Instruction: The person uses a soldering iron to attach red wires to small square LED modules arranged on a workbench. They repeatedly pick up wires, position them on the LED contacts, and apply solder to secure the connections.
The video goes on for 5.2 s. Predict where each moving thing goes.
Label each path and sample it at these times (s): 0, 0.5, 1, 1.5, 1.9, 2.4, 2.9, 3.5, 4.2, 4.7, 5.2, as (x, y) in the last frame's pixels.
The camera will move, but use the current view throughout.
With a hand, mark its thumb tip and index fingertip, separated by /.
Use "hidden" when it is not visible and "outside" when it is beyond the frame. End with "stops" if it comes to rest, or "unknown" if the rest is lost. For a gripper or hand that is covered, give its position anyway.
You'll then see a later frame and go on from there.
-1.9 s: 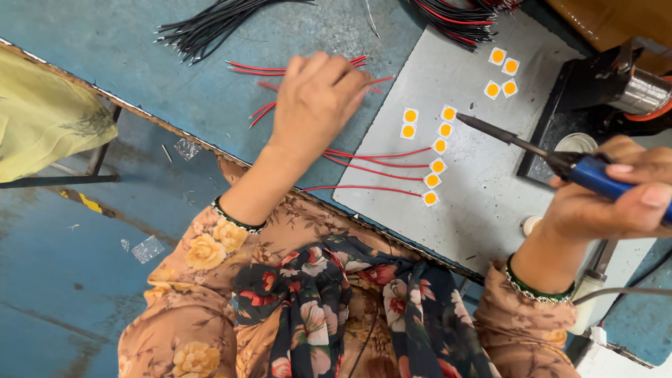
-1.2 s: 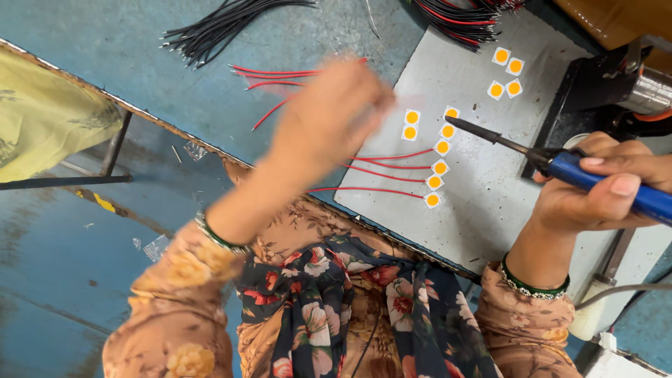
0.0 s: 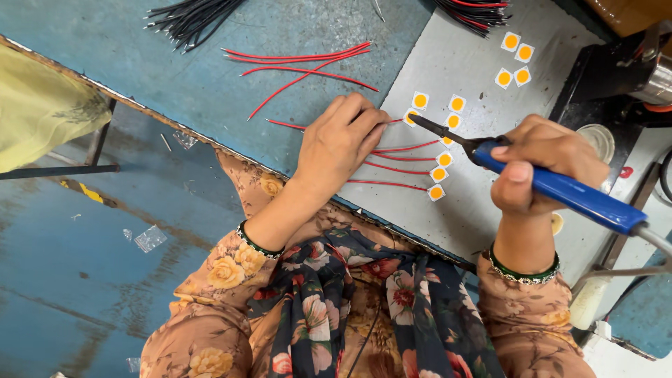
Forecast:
blue soldering iron: (530, 175) (514, 171) (514, 171) (510, 173) (488, 181) (503, 180) (488, 184) (507, 187) (486, 190) (550, 192) (562, 191)
right hand: (519, 165)/(524, 150) (497, 161)/(506, 150) (498, 162)/(505, 149) (492, 160)/(500, 150) (465, 163)/(476, 162) (484, 172)/(495, 160) (468, 162)/(476, 165) (491, 177)/(497, 166) (466, 172)/(474, 173) (566, 192)/(583, 177) (588, 185)/(581, 180)

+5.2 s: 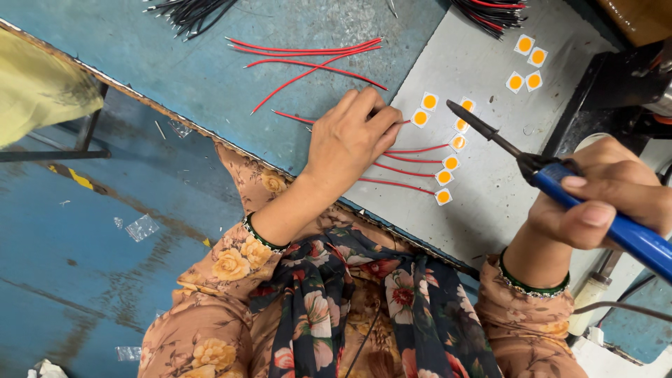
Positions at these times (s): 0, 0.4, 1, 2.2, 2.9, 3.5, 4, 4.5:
blue soldering iron: (572, 197) (593, 185) (594, 176) (588, 168) (596, 167) (566, 174) (539, 166) (533, 166)
red wire: (342, 126) (362, 142) (383, 150) stops
red wire: (317, 66) (317, 66) (326, 67) (380, 117) (373, 93) (356, 133) stops
square LED module: (420, 119) (430, 149) (434, 153) stops
left hand: (397, 125)/(393, 119) (408, 155)/(405, 149) (348, 82)/(349, 56) (414, 127)/(424, 119) (413, 90)/(419, 81) (395, 123)/(396, 114) stops
right hand: (600, 193)/(591, 187) (630, 193)/(616, 186) (640, 178)/(629, 173) (630, 169)/(633, 169) (637, 171)/(629, 164) (589, 175)/(594, 163) (536, 153)/(534, 143) (529, 154)/(529, 144)

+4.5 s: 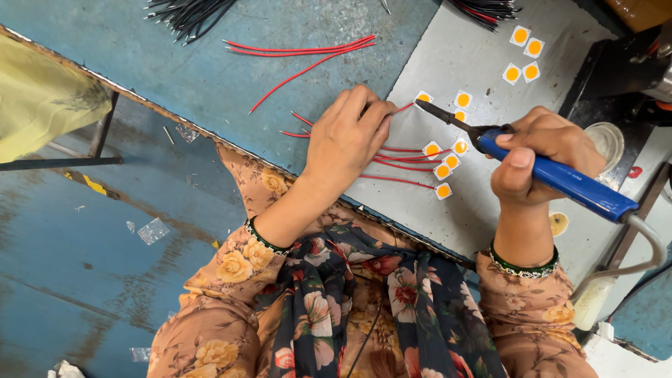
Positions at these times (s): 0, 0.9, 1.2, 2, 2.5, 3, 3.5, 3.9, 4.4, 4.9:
blue soldering iron: (528, 160) (522, 158) (520, 159) (512, 167) (504, 169) (501, 170) (515, 168) (571, 167) (623, 164) (645, 156)
red wire: (379, 149) (379, 149) (379, 149) (379, 149) (379, 149) (379, 149) (379, 149) (379, 149) (400, 149) (370, 156)
red wire: (349, 131) (349, 131) (349, 131) (347, 132) (348, 131) (348, 131) (348, 130) (346, 132) (369, 140) (367, 149)
square LED module: (423, 101) (423, 101) (423, 101) (423, 101) (423, 101) (423, 101) (423, 101) (422, 103) (444, 133) (439, 134)
left hand: (387, 123)/(391, 109) (387, 123)/(389, 111) (386, 123)/(389, 111) (386, 121)/(387, 112) (387, 122)/(388, 111) (387, 121)/(388, 112) (389, 120)/(388, 111) (388, 124)/(388, 114) (390, 170)/(396, 139) (391, 149)/(388, 142)
right hand: (522, 148)/(525, 138) (516, 143)/(520, 140) (511, 145)/(517, 140) (497, 158)/(510, 145) (483, 154)/(494, 144) (485, 161)/(497, 150) (503, 164)/(514, 147) (591, 163)/(601, 152) (664, 156)/(651, 147) outside

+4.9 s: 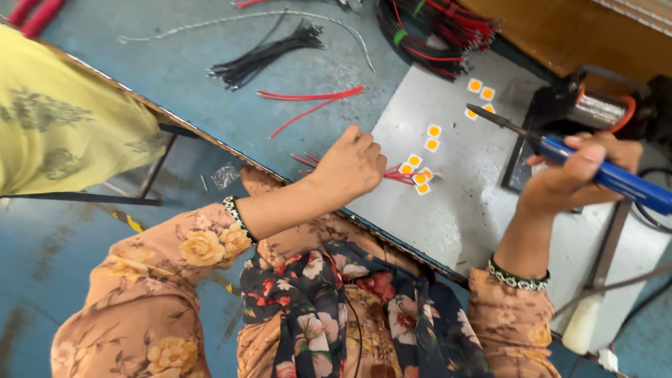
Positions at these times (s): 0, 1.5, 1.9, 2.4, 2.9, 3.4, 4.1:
blue soldering iron: (572, 159) (605, 166) (611, 164) (641, 168) (633, 161) (606, 156) (591, 158)
bunch of LED modules with red wires: (407, 177) outside outside outside outside hidden hidden
square LED module: (434, 131) (434, 131) (444, 122) (414, 156) stops
square LED module: (432, 144) (432, 144) (434, 137) (404, 175) stops
square LED module: (475, 85) (475, 85) (475, 85) (464, 82) (430, 102) (398, 121) (398, 121)
square LED module: (487, 93) (487, 93) (487, 93) (477, 88) (444, 109) (412, 129) (412, 129)
square LED module: (471, 112) (471, 112) (471, 112) (460, 106) (429, 125) (399, 142) (399, 142)
square LED module: (488, 109) (488, 109) (488, 109) (476, 105) (414, 146) stops
left hand: (372, 169)/(369, 164) outside (439, 144)/(454, 130) (468, 119)/(487, 99) (418, 151)/(429, 144) (387, 154)/(390, 140) (397, 150)/(396, 137)
right hand: (600, 142)/(594, 143) (638, 156)/(631, 154) (647, 151)/(626, 153) outside/(668, 160) outside/(655, 154) (644, 155)/(630, 147) (635, 186)/(610, 161)

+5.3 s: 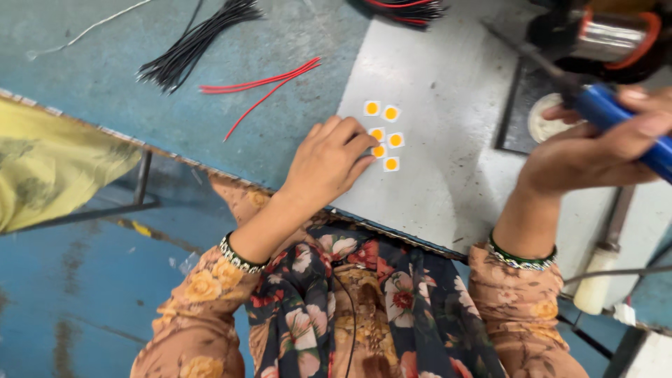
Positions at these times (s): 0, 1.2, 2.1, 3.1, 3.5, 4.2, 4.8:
blue soldering iron: (598, 107) (657, 63) (582, 84) (578, 94) stops
square LED module: (378, 151) (397, 129) (380, 139) (378, 144) (374, 156) stops
square LED module: (391, 164) (391, 164) (391, 153) (369, 172) stops
left hand: (372, 162)/(373, 146) (387, 133)/(393, 121) (379, 169)/(380, 153) (374, 157)/(377, 141) (378, 150)/(381, 135) (404, 152)/(407, 137) (397, 141)/(405, 127)
right hand: (635, 121)/(626, 108) outside/(657, 53) (629, 101)/(608, 86) (625, 108)/(600, 94) (621, 111)/(602, 96) (624, 111)/(602, 97) (629, 109)/(606, 94)

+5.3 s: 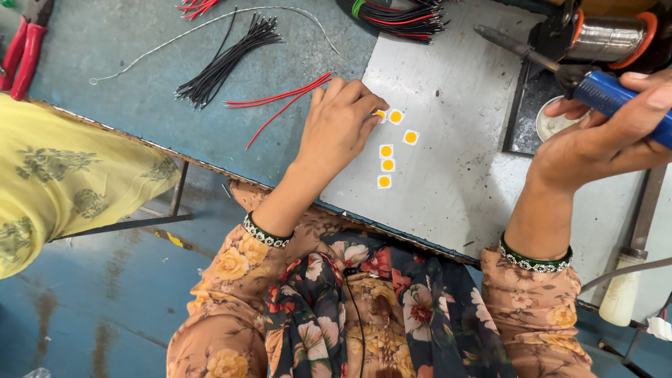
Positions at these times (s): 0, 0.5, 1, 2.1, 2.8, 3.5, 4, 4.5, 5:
blue soldering iron: (595, 90) (595, 93) (596, 92) (597, 89) (606, 80) (605, 77) (611, 84) (519, 220) (505, 227)
red wire: (285, 107) (285, 107) (285, 107) (285, 107) (285, 107) (283, 117) (304, 117) (321, 185) (317, 196)
pair of red wires: (279, 97) (279, 97) (279, 97) (279, 97) (279, 97) (283, 121) stops
square LED module: (380, 116) (380, 117) (380, 119) (382, 124) (392, 131) stops
square LED module: (396, 117) (399, 118) (411, 132) stops
left hand: (378, 122)/(385, 109) (393, 124)/(398, 111) (374, 112)/(375, 98) (375, 122)/(371, 113) (340, 112)/(331, 99) (312, 101)/(303, 98) (333, 115)/(329, 108) (359, 195)/(356, 187) (357, 198)/(353, 190)
right hand: (655, 101)/(631, 86) (659, 98)/(638, 86) (660, 100)/(639, 86) (659, 98)/(620, 83) (659, 96)/(607, 96) (659, 91)/(608, 93) outside/(630, 83) (549, 224)/(551, 209) (526, 235)/(535, 215)

